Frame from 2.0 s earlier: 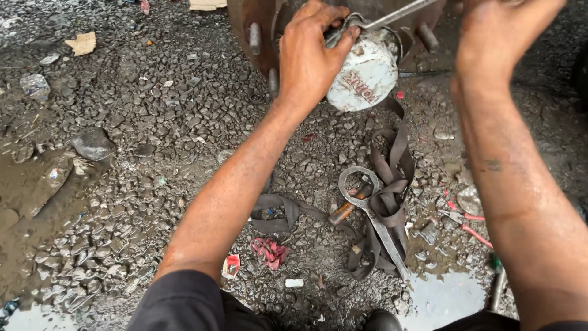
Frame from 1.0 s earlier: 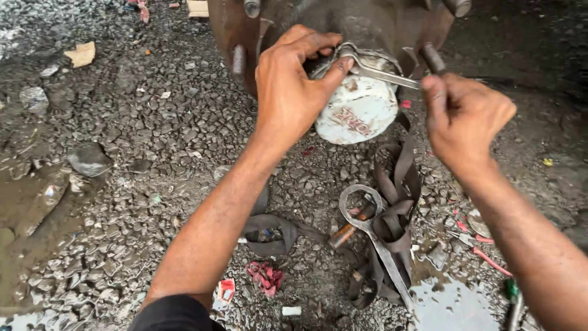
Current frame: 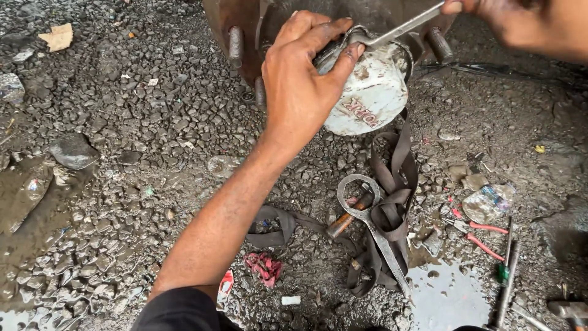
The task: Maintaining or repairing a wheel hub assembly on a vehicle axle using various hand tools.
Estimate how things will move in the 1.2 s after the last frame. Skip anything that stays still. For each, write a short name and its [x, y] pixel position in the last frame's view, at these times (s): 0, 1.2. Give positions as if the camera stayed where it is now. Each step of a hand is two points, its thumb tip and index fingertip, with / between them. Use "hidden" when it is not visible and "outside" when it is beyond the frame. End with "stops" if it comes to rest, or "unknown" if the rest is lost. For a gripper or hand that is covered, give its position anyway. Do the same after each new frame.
right hand: [451, 4]/[445, 10] [455, 19]/[460, 4]

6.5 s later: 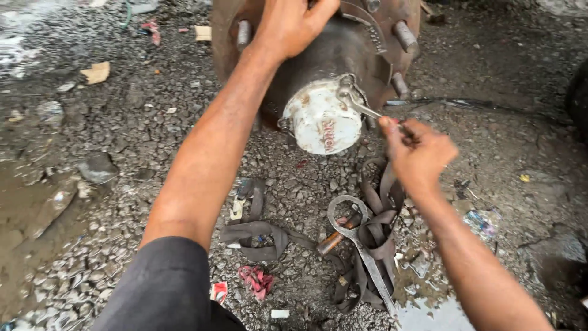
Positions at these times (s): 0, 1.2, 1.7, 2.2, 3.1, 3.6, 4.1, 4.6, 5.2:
slim steel ring spanner: [375, 115] [383, 57] [385, 56] [381, 66] [388, 86] [385, 105] [386, 105] [392, 106] [411, 113]
wheel hub with white cap: [322, 60] [327, 58] [325, 61] [322, 64] [328, 66] [332, 70] [330, 68] [329, 65] [344, 55]
left hand: outside/[320, 3] [292, 8]/[289, 20] [295, 17]/[293, 18] [290, 14]/[286, 26] [289, 24]/[268, 43] [287, 33]/[270, 45] [288, 24]/[270, 40] [312, 9]/[296, 19] [291, 88]/[298, 64]
right hand: [385, 117]/[399, 136] [392, 62]/[443, 36] [392, 64]/[438, 34] [393, 69]/[444, 43] [418, 91]/[459, 67] [402, 113]/[446, 108] [403, 117]/[435, 119] [397, 109]/[427, 129] [417, 124]/[426, 153]

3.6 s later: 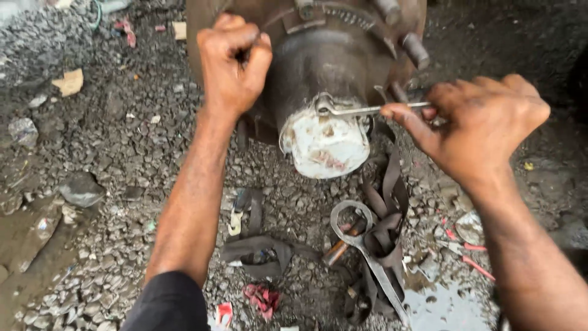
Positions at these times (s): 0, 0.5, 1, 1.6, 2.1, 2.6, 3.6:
slim steel ring spanner: [379, 109] [379, 109] [386, 111] [406, 114] [399, 140] [389, 130] [392, 102]
wheel hub with white cap: [317, 75] [314, 73] [313, 70] [329, 54] [334, 47] [324, 72] [313, 62]
left hand: [262, 37]/[244, 52] [262, 27]/[243, 46] [288, 8]/[271, 20] [270, 105]/[276, 79] [277, 109]/[292, 85] [279, 87]/[281, 56] [316, 96]/[308, 72]
right hand: [397, 118]/[445, 110] [399, 122]/[434, 122] [391, 114]/[426, 133] [414, 126]/[424, 155] [405, 153]/[393, 182] [408, 134]/[438, 151] [364, 100]/[389, 103]

